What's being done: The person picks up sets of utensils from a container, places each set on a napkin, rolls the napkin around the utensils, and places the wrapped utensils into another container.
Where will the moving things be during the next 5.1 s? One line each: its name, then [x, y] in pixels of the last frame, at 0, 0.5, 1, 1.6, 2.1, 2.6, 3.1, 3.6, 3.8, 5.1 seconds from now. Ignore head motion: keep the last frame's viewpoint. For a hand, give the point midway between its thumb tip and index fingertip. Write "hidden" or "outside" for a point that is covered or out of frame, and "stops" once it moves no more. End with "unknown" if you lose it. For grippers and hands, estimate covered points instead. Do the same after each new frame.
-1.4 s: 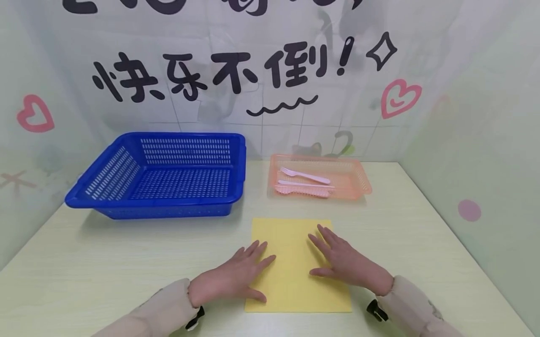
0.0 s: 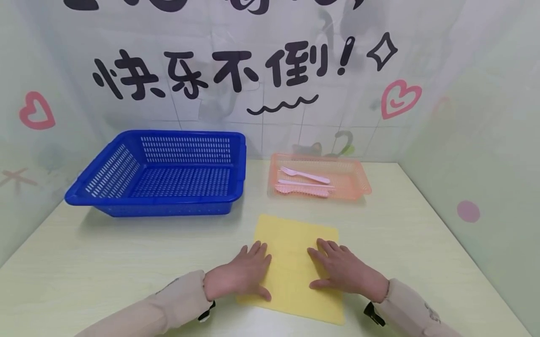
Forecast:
right hand: [302, 266] [304, 264] [298, 266] [297, 268] [296, 267] [297, 267] [298, 267] [298, 266] [298, 266] [299, 189]

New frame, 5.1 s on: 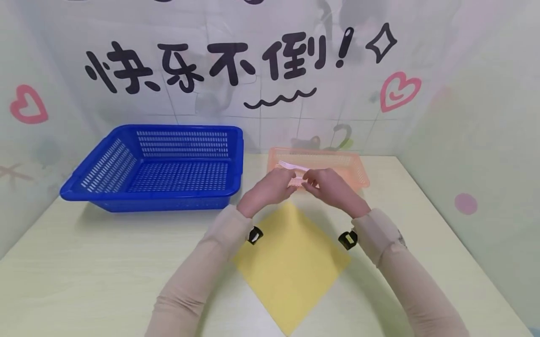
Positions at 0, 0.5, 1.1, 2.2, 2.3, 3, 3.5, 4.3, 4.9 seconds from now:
pink plastic spoon: [299, 184] [299, 184] hidden hidden hidden hidden hidden [298, 164] [302, 164]
left hand: [289, 185] [287, 171] [288, 178] [290, 180] [289, 179] [288, 178] [294, 178] [292, 167] [295, 166]
right hand: [296, 184] [295, 172] [295, 181] [292, 178] [293, 177] [298, 181] [301, 181] [300, 169] [305, 170]

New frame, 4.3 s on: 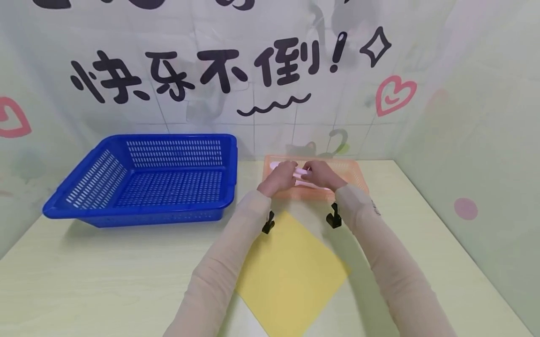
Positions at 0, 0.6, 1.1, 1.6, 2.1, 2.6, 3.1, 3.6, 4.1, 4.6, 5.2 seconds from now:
pink plastic spoon: [294, 170] [298, 171] [301, 188] [294, 214] [284, 239] [274, 236] [274, 237] [274, 238] [275, 237] [275, 238] [280, 232]
left hand: [288, 173] [291, 173] [290, 188] [274, 220] [274, 233] [266, 232] [266, 232] [266, 234] [265, 235] [266, 234] [267, 226]
right hand: [296, 176] [301, 178] [302, 198] [291, 226] [275, 239] [266, 237] [265, 238] [267, 237] [268, 239] [267, 241] [267, 232]

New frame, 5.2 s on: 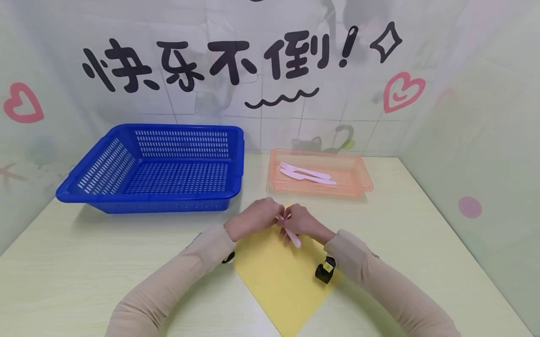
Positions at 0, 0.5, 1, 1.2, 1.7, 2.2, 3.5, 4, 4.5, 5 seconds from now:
left hand: [272, 218] [273, 217] [271, 221] [270, 223] [269, 230] [271, 235] [293, 173] [293, 175] [296, 179] [297, 180]
right hand: [272, 225] [272, 223] [270, 226] [270, 228] [272, 230] [273, 231] [300, 169] [302, 173] [304, 179] [306, 182]

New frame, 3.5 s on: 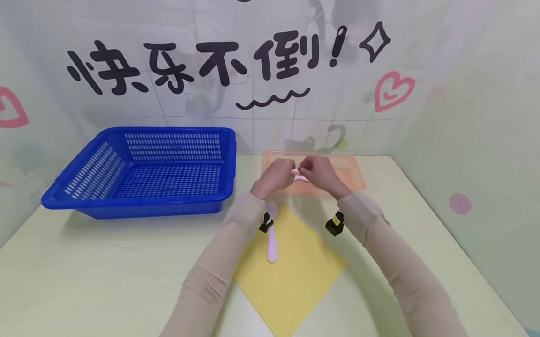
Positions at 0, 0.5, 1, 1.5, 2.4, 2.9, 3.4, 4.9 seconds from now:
pink plastic knife: [302, 178] [302, 178] [302, 178] [301, 181] [302, 178] [297, 159] [294, 163] [285, 222]
left hand: [285, 173] [286, 175] [289, 179] [290, 180] [291, 180] [291, 173] [291, 168] [277, 222]
right hand: [292, 170] [295, 173] [297, 179] [300, 182] [301, 181] [296, 165] [289, 169] [279, 223]

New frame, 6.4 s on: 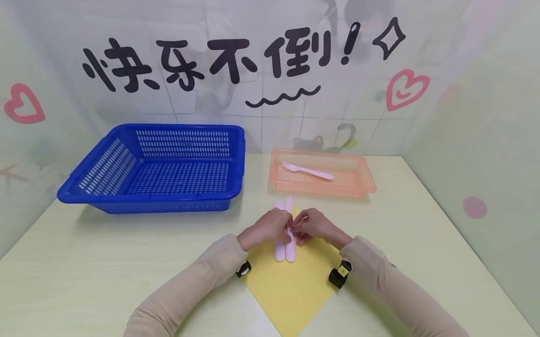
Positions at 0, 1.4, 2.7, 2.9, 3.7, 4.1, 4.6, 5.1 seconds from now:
left hand: [283, 235] [282, 247] [285, 230] [288, 214] [295, 168] [295, 162] [294, 171] [295, 176]
right hand: [284, 229] [283, 234] [287, 228] [290, 218] [298, 171] [301, 163] [305, 170] [308, 179]

